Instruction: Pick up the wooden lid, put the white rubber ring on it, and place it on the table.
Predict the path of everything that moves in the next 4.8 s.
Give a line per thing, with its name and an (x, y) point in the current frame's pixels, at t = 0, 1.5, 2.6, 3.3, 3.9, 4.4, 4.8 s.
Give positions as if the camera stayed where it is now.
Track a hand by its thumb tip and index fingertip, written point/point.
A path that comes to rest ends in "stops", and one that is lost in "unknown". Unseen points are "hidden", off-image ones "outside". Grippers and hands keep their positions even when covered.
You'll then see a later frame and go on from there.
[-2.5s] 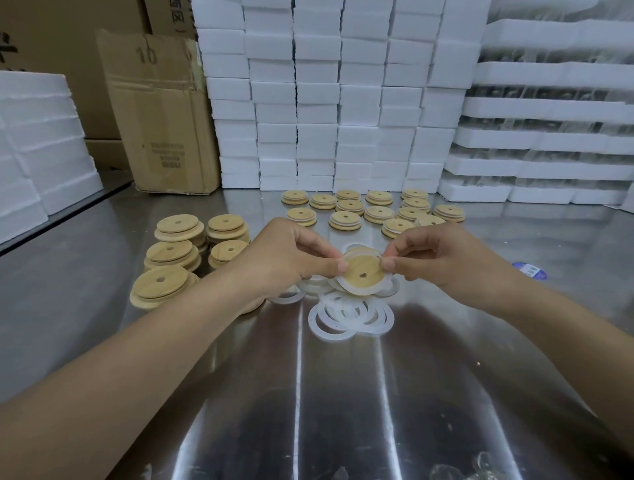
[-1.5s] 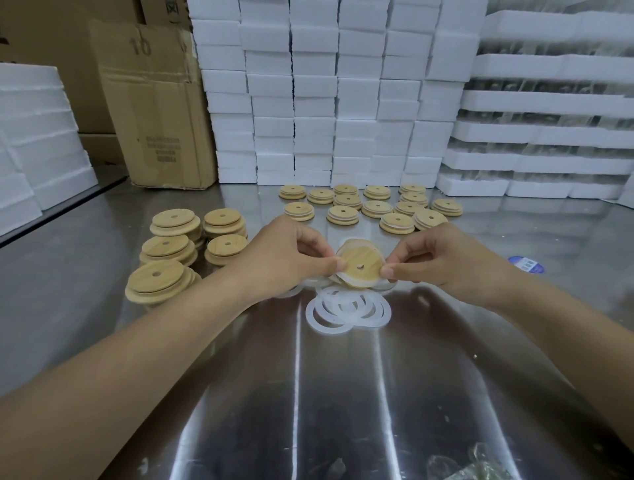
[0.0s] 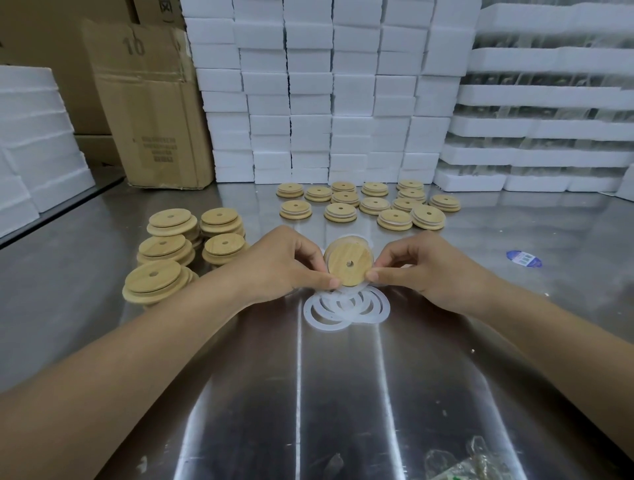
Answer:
round wooden lid: (349, 261) (350, 259) (351, 260) (350, 245) (382, 228) (404, 250) (359, 223)
white rubber ring: (349, 260) (350, 259) (351, 259) (350, 247) (380, 230) (404, 252) (359, 225)
left hand: (342, 284)/(327, 286) (340, 280)/(327, 279) (342, 284)/(328, 281) (343, 263)/(326, 259) (353, 253)/(344, 232) (360, 278)/(365, 266) (360, 281)/(362, 267)
right hand: (368, 273)/(372, 279) (368, 275)/(374, 279) (366, 276)/(376, 283) (367, 258)/(376, 262) (377, 254)/(386, 212) (396, 257)/(405, 230) (392, 260)/(386, 231)

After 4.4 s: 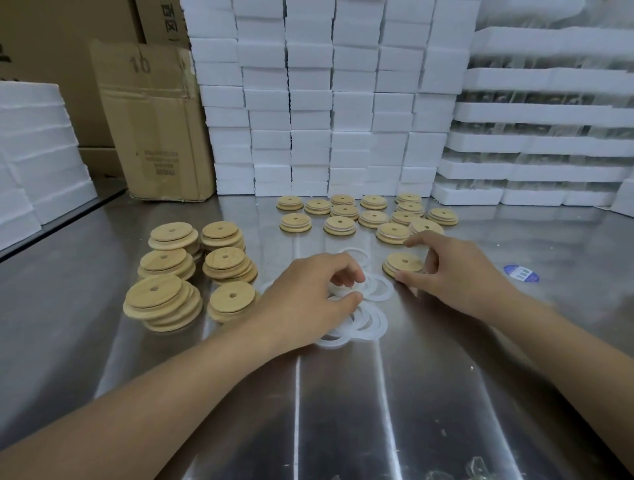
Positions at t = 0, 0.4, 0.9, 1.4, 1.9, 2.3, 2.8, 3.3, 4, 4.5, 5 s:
round wooden lid: (403, 264) (358, 237) stops
white rubber ring: (403, 266) (358, 239) stops
round wooden lid: (172, 235) (172, 235) (172, 235) (172, 235) (222, 250) (266, 264) (327, 283) (308, 246) (342, 272) (353, 270) (353, 273)
white rubber ring: hidden hidden hidden hidden hidden hidden hidden (341, 280) (354, 249) (353, 269) (354, 271)
left hand: (359, 293)/(364, 281) (359, 296)/(362, 282) (355, 275)/(344, 256) (341, 263)/(335, 243) (206, 228)/(206, 204) (220, 197)/(227, 176) (345, 285)/(340, 253) (336, 247)/(310, 215) (358, 261)/(367, 238) (350, 266)/(365, 247) (343, 257)/(355, 243)
right hand: (395, 271)/(404, 245) (391, 275)/(385, 246) (392, 273)/(385, 257) (392, 274)/(384, 258) (392, 275)/(384, 259) (368, 271)/(354, 259) (367, 294)/(355, 296) (361, 292)/(351, 291) (373, 251)/(369, 256) stops

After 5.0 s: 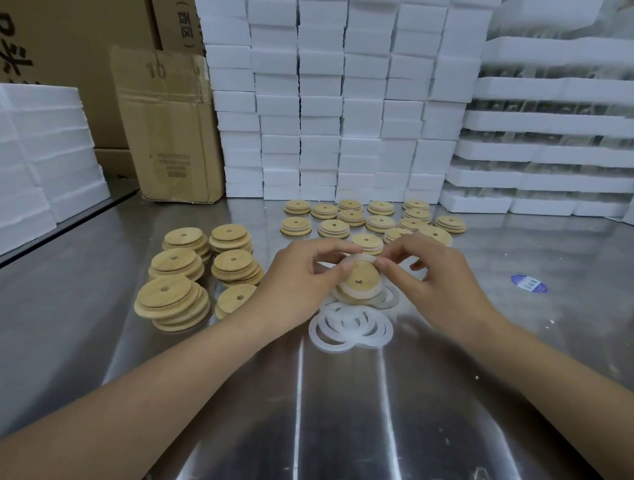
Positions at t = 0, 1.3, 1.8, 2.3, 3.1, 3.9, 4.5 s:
left hand: (349, 262)/(362, 249) (346, 276)/(336, 274) (347, 273)/(339, 274) (343, 277)/(336, 275) (339, 284)/(329, 287) (342, 286)/(333, 287) (337, 296)/(324, 295)
right hand: (379, 261)/(380, 264) (382, 262)/(383, 270) (382, 261)/(383, 272) (379, 264)/(382, 273) (377, 278)/(382, 286) (377, 293)/(386, 293) (370, 288)/(367, 281)

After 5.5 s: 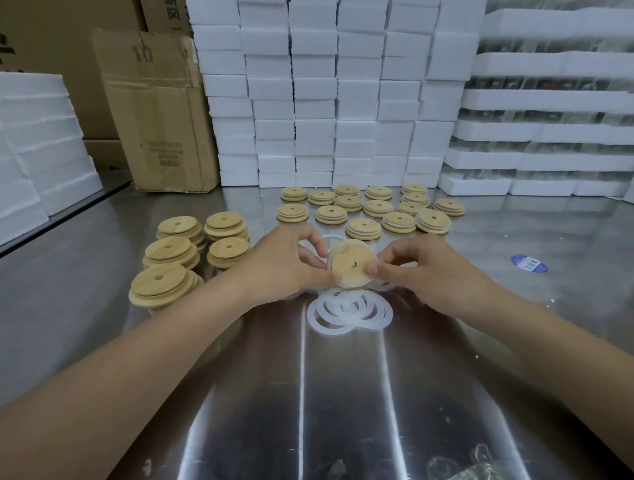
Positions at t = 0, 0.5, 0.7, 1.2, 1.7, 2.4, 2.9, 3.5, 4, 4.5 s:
round wooden lid: (352, 263) (348, 264) (347, 263) (347, 276) (344, 260) (369, 267) (359, 270) (354, 266) (346, 262) hidden
white rubber ring: (352, 263) (348, 265) (347, 264) (347, 274) (345, 264) (372, 269) (361, 271) (355, 266) (344, 270) hidden
left hand: (342, 280)/(323, 263) (348, 267)/(346, 259) (348, 265)/(347, 257) (358, 259)/(367, 241) (348, 246)/(354, 234) (356, 264)/(368, 234) (351, 264)/(366, 243) (346, 263)/(353, 244) (362, 284)/(362, 228) unknown
right hand: (367, 262)/(378, 276) (366, 284)/(379, 286) (365, 279)/(373, 281) (366, 257)/(367, 267) (367, 256)/(372, 263) (379, 235)/(375, 245) (382, 256)/(371, 246) (375, 272)/(383, 278) (382, 288)/(384, 291) unknown

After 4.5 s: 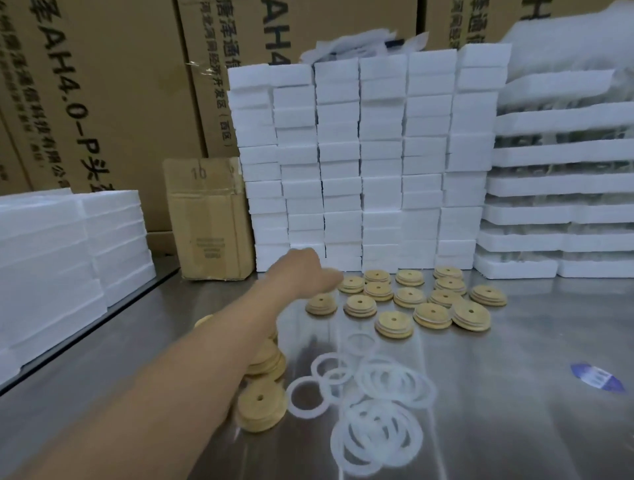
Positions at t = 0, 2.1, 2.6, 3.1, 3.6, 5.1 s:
round wooden lid: (199, 355) (199, 355) (199, 355) (199, 355) (199, 355) (357, 358)

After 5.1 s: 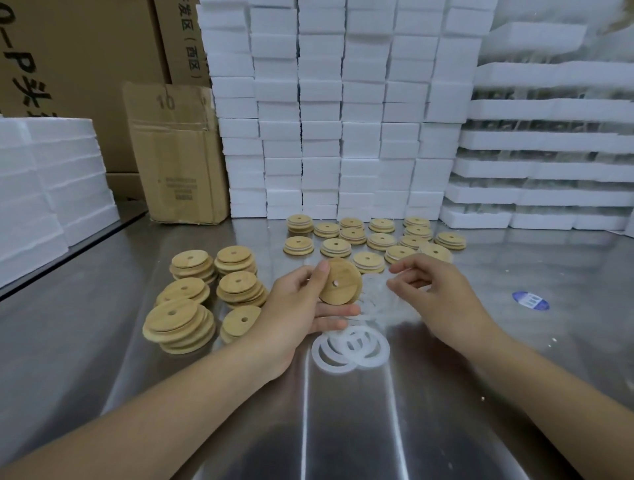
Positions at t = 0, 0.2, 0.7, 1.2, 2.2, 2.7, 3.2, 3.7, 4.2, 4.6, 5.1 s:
round wooden lid: (338, 282) (342, 280) (359, 289) (366, 299) stops
white rubber ring: (384, 293) (384, 275) (364, 296) (365, 298) (366, 301) (366, 302) (365, 303) (370, 295) (368, 295) (367, 300) (364, 300)
left hand: (326, 262)/(340, 275) (330, 271)/(341, 276) (344, 277)/(359, 284) (352, 287)/(372, 283) (349, 294)/(345, 299) (345, 302)/(344, 306) (346, 307)/(342, 310) (354, 322)/(348, 324) (348, 298)/(344, 310) (352, 315)/(347, 318) (362, 321)/(337, 316)
right hand: (389, 281)/(391, 275) (396, 268)/(393, 257) (370, 276)/(372, 274) (372, 280)/(375, 279) (381, 284)/(380, 287) (381, 284)/(381, 287) (379, 285)/(380, 288) (385, 284)/(385, 287) (382, 287)/(384, 288) (378, 295)/(385, 292) (379, 296)/(383, 291)

